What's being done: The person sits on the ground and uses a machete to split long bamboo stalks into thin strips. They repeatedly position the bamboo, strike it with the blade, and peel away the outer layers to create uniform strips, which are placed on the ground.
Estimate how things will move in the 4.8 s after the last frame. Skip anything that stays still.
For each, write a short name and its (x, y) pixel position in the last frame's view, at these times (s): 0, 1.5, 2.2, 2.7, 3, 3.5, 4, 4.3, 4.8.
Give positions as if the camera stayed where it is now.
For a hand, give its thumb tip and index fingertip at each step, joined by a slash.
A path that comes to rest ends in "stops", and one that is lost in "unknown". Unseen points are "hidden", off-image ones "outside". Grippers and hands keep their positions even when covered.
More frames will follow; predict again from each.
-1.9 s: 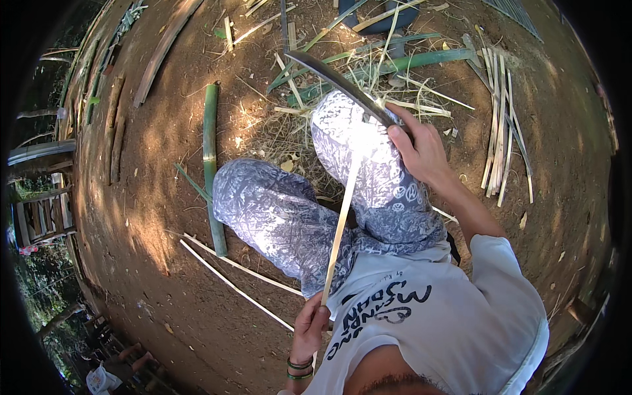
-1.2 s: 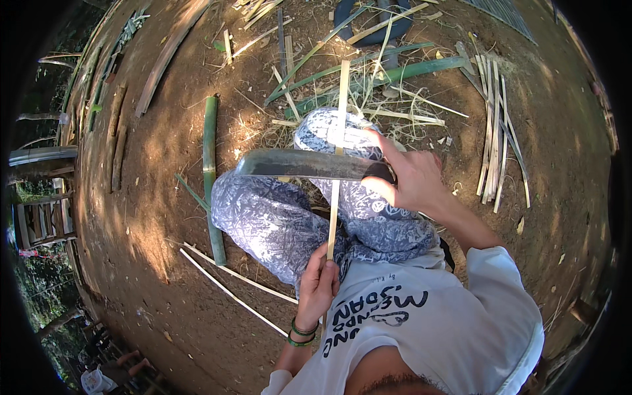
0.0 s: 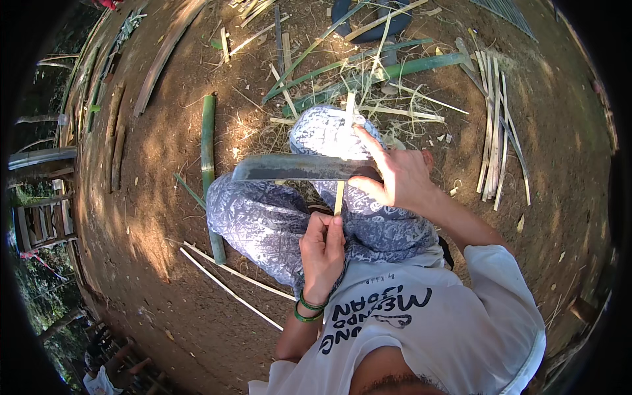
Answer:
machete: (326, 168) (322, 156) (324, 173) (323, 178) (322, 183) (339, 124) (341, 63) (413, 15) outside
thin green-backed bamboo strip: (338, 209) (343, 200) (336, 223) (330, 239) (326, 252) (316, 286) (318, 238) (312, 215) (248, 178)
left hand: (337, 219)/(337, 229) (343, 207)/(341, 220) (335, 231)/(334, 242) (330, 246)/(330, 256) (326, 257)/(325, 266) (317, 289)/(316, 296) (316, 246)/(316, 255) (313, 220)/(306, 226) (259, 174)/(246, 191)
right hand: (357, 182)/(360, 128) (358, 170)/(363, 112) (350, 186)/(365, 119) (351, 188)/(368, 121) (351, 193)/(367, 124) (370, 151)/(386, 109) (365, 140)/(361, 128) (380, 78)/(370, 74) (382, 52)/(376, 45)

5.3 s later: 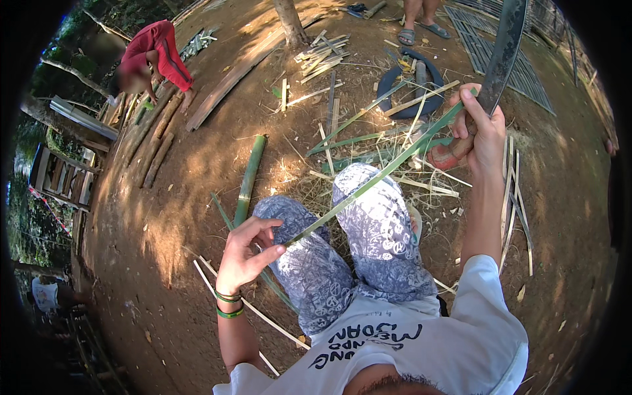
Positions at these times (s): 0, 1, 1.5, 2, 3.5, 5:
machete: (497, 77) (457, 94) (420, 109) (420, 89) (397, 92) (349, 211)
thin green-backed bamboo strip: (370, 183) (325, 121) (289, 121) (72, 228) (339, 212) (368, 189)
left hand: (281, 248)/(277, 226) (238, 202)/(237, 212) (234, 206)/(235, 210) (68, 226)/(69, 217) (329, 228)/(343, 232) (360, 220)/(366, 235)
right hand: (466, 91)/(460, 91) (441, 115)/(432, 106) (405, 137)/(409, 119) (390, 147)/(384, 124) (383, 121)/(372, 130) (372, 229)/(381, 179)

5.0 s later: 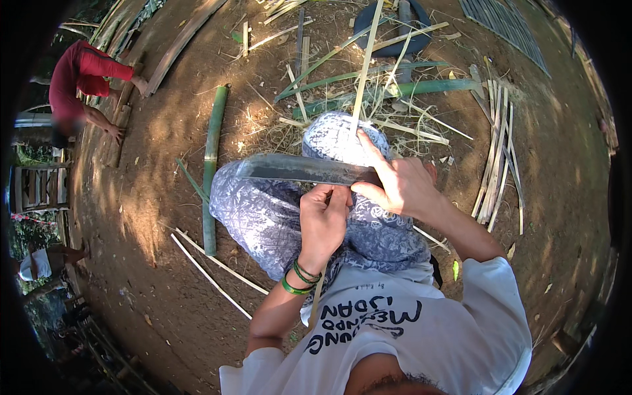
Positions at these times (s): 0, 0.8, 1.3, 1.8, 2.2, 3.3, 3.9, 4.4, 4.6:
machete: (328, 172) (327, 189) (329, 174) (331, 179) (331, 175) (332, 168) (330, 174) (331, 184) (330, 182)
thin green-backed bamboo strip: (351, 143) (344, 158) (353, 150) (355, 145) (355, 151) (356, 147) (341, 194) (335, 213) (331, 224)
left hand: (342, 184)/(351, 201) (337, 217)/(343, 203) (342, 197)/(350, 197) (344, 192)/(348, 197) (343, 211)/(343, 223) (346, 195)/(349, 202) (331, 242)/(333, 245) (325, 259)/(325, 264) (322, 269)/(322, 274)

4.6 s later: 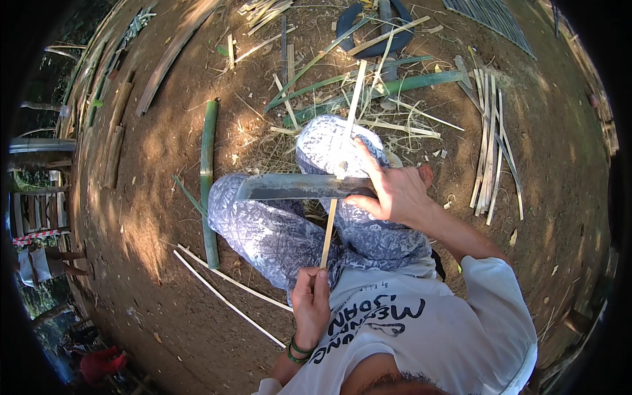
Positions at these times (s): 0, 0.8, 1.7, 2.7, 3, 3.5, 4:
machete: (324, 187) (326, 170) (329, 156) outside outside outside outside
thin green-backed bamboo strip: (329, 227) (338, 194) (332, 231) (247, 209) (258, 198) (208, 259) (225, 238)
left hand: (323, 273)/(324, 278) (341, 205)/(342, 205) (332, 243)/(330, 249) (256, 216)/(248, 223) (257, 254)/(249, 249) (225, 268)/(224, 262) (229, 238)/(229, 235)
right hand: (352, 202)/(363, 138) (354, 190)/(366, 133) (357, 177)/(364, 124) (315, 83)/(314, 63) (317, 10)/outside (253, 17)/(253, 9) (324, 34)/(324, 20)

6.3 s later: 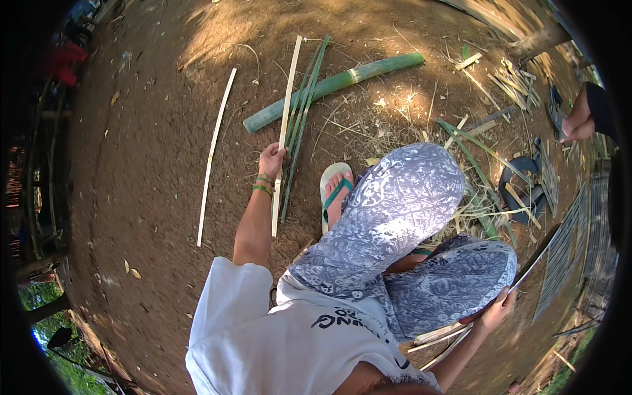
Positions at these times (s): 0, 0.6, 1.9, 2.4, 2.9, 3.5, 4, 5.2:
machete: (528, 265) (529, 267) (531, 267) (530, 269) (531, 267) (531, 269) (531, 267) (524, 250)
pale flat bamboo strip: (283, 133) (291, 131) (289, 132) (289, 131) (289, 130) (284, 127) (286, 131) (303, 70)
left hand: (286, 148)/(285, 145) (288, 145)/(291, 141) (278, 161)/(281, 156) (275, 192)/(276, 189) (277, 186)/(278, 181) (278, 177)/(278, 168) (278, 182)/(280, 173) (291, 115)/(294, 107)
right hand: (506, 287)/(508, 283) (507, 287)/(509, 282) (511, 289)/(511, 281) (512, 289)/(510, 282) (512, 289)/(511, 281) (513, 289)/(510, 281) (513, 288)/(510, 280) (500, 266)/(506, 257)

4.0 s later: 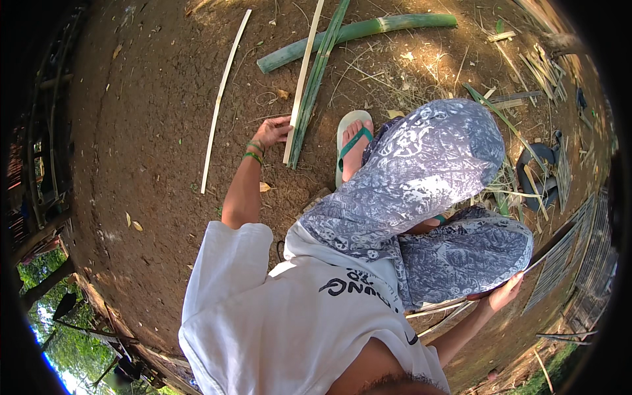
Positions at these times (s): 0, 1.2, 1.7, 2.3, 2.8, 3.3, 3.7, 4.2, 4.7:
machete: (540, 258) (540, 238) stops
thin green-backed bamboo strip: hidden hidden hidden hidden hidden (327, 63) (331, 60) (329, 51) (343, 47)
pale flat bamboo strip: (303, 74) (329, 9) (316, 50) (337, 59) (342, 57) stops
left hand: (291, 127)/(294, 118) (314, 53)/(318, 45) (304, 111)/(304, 108) (318, 119)/(315, 113) (311, 112)/(306, 109) (318, 88)/(319, 89) (324, 90)/(324, 89) (323, 85)/(327, 79) (336, 69)/(349, 64)
right hand: (521, 275)/(518, 265) (516, 249)/(522, 241) (514, 252)/(515, 242) stops

